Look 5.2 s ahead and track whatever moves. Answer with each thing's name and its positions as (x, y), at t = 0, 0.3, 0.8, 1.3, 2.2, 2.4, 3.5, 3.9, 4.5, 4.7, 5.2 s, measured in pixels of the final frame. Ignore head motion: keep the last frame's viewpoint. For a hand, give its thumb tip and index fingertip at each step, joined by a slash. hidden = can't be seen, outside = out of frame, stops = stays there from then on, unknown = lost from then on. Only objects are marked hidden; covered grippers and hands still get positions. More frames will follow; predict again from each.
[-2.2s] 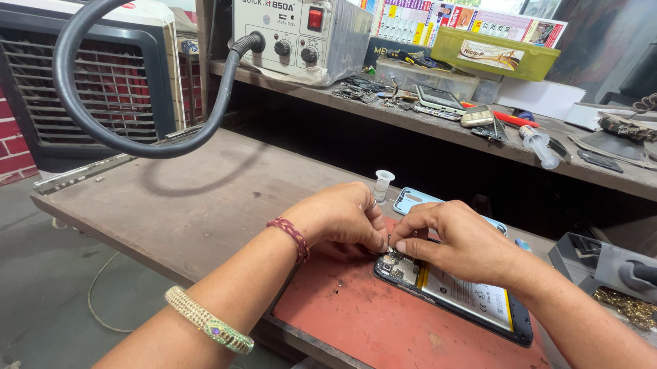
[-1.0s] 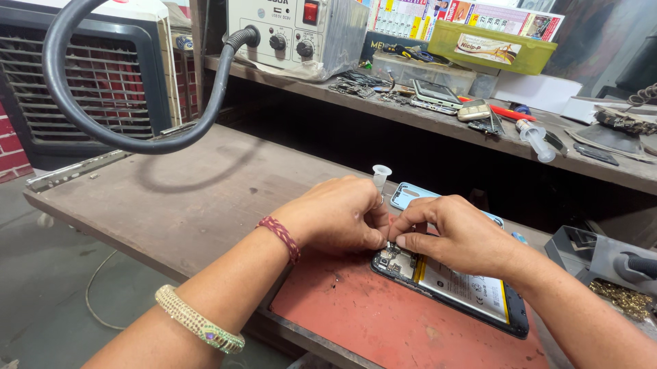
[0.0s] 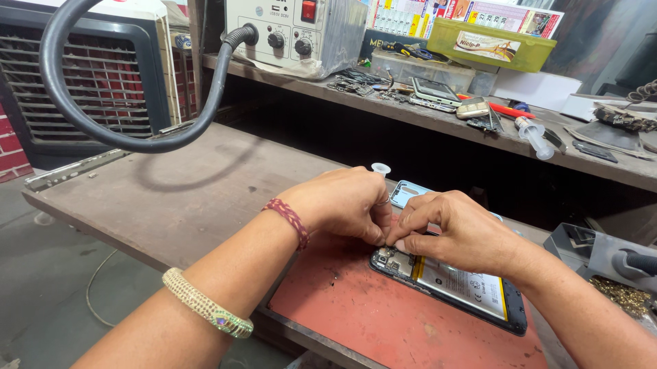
black tweezers: hidden hidden hidden hidden hidden hidden (450, 239) (434, 206) (408, 176) (432, 160) (406, 188)
left hand: (375, 242)/(378, 232) (375, 244)/(377, 233) (378, 245)/(379, 235) (372, 240)/(376, 234) (358, 242)/(376, 244) (363, 240)/(382, 242) (394, 213)/(409, 207) (410, 209)/(418, 187) (394, 183)/(392, 180) (381, 229)/(388, 217) (379, 236)/(383, 232)
right hand: (402, 249)/(386, 240) (402, 252)/(386, 241) (404, 254)/(388, 244) (404, 254)/(387, 244) (409, 254)/(387, 244) (412, 249)/(392, 239) (457, 241)/(453, 235) (441, 205)/(435, 194) (423, 202)/(419, 185) (422, 180)/(417, 177) (398, 206)/(399, 206)

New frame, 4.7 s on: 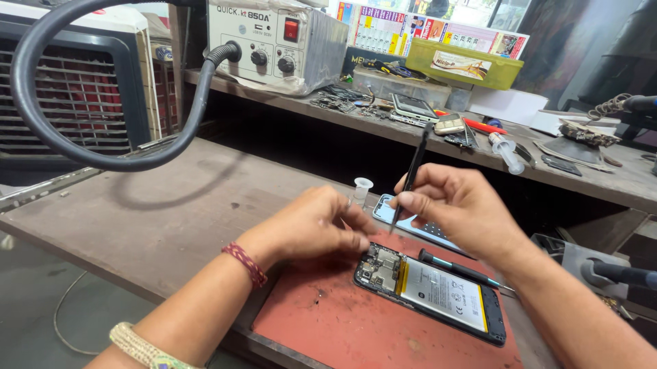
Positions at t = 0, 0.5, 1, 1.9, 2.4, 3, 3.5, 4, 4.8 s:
black tweezers: (411, 177) (386, 205) (386, 204) (393, 204) stops
left hand: (362, 246)/(370, 233) (361, 252)/(365, 248) (360, 254)/(362, 252) (356, 250)/(361, 249) (345, 247)/(367, 254) (337, 241)/(366, 247) (346, 257)/(359, 257) (346, 257)/(362, 256) (341, 246)/(363, 254)
right hand: (401, 197)/(397, 194) (378, 223)/(379, 223) (376, 226)/(374, 223) (382, 225)/(381, 222) stops

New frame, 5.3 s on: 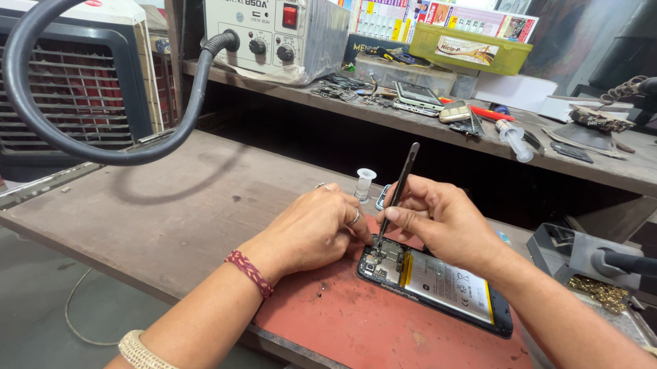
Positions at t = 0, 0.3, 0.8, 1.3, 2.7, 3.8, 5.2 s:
black tweezers: (396, 196) (395, 189) (401, 203) (412, 225) (435, 239) stops
left hand: (350, 240)/(365, 243) (348, 232)/(369, 236) (360, 229)/(374, 218) (353, 223)/(368, 214) (377, 294)/(405, 239) (361, 290)/(383, 221) (334, 234)/(339, 228)
right hand: (387, 212)/(383, 209) (386, 210)/(382, 204) (410, 222)/(404, 199) (423, 240)/(414, 221) (422, 250)/(410, 244) (424, 246)/(414, 244) (397, 234)/(391, 224)

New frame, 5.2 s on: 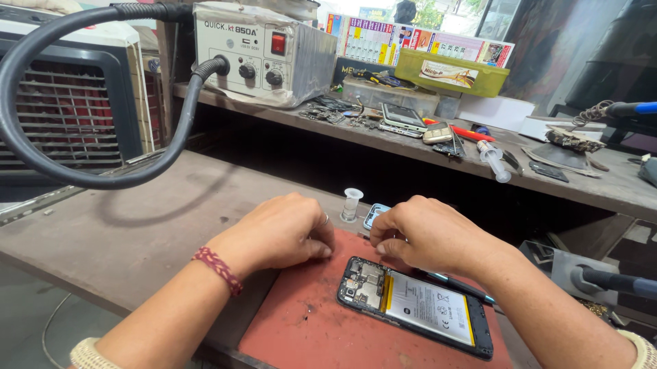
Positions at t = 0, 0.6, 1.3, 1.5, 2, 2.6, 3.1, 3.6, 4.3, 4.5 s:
teal and black precision screwdriver: (454, 285) (460, 284) (425, 232) (416, 226) (424, 210) (460, 233) (469, 232) (469, 249) stops
left hand: (320, 254)/(326, 248) (328, 252)/(329, 244) (385, 232)/(380, 234) (385, 232)/(379, 234) (402, 232)/(396, 234) (438, 252)/(437, 246) (463, 292)/(465, 288) (461, 296)/(461, 293) (461, 294)/(464, 295) (461, 296)/(467, 299)
right hand: (382, 253)/(376, 243) (419, 266)/(418, 259) (414, 213)/(414, 196) (415, 206)/(420, 193) (420, 217)/(413, 213) (453, 244)/(448, 242) (464, 234)/(452, 240) (458, 237)/(453, 239) stops

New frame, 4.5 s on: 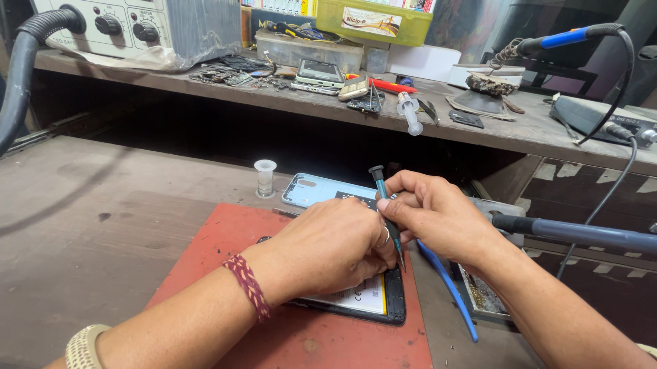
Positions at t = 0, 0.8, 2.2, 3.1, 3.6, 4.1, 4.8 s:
left hand: (379, 268)/(386, 270) (367, 271)/(373, 273) (364, 276)/(371, 258) (384, 199)/(387, 187) (418, 187)/(402, 165) (408, 181)/(418, 169) (405, 194)/(408, 168)
right hand: (378, 204)/(376, 207) (389, 196)/(388, 196) (392, 206)/(397, 200) (395, 216)/(406, 210) (393, 219)/(401, 204) (396, 230)/(384, 217) (395, 230)/(382, 214)

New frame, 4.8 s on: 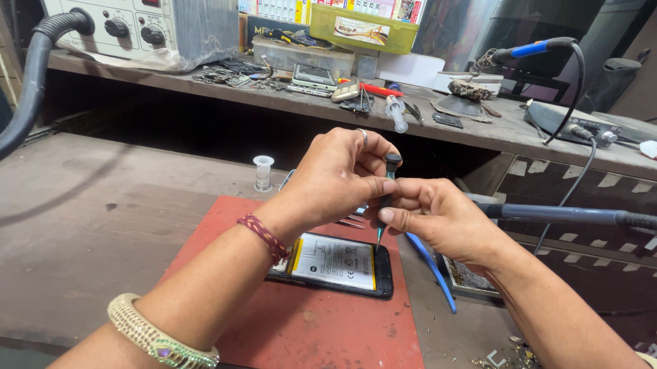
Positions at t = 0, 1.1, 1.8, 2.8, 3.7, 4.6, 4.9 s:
left hand: (388, 183)/(390, 160) (397, 193)/(405, 155) (381, 192)/(386, 186) (391, 202)/(382, 186) (390, 209)/(376, 200) (393, 207)/(380, 203) (382, 208)/(382, 203)
right hand: (380, 217)/(368, 203) (376, 225)/(369, 213) (377, 221)/(375, 213) (375, 228)/(391, 197) (375, 224)/(386, 200) stops

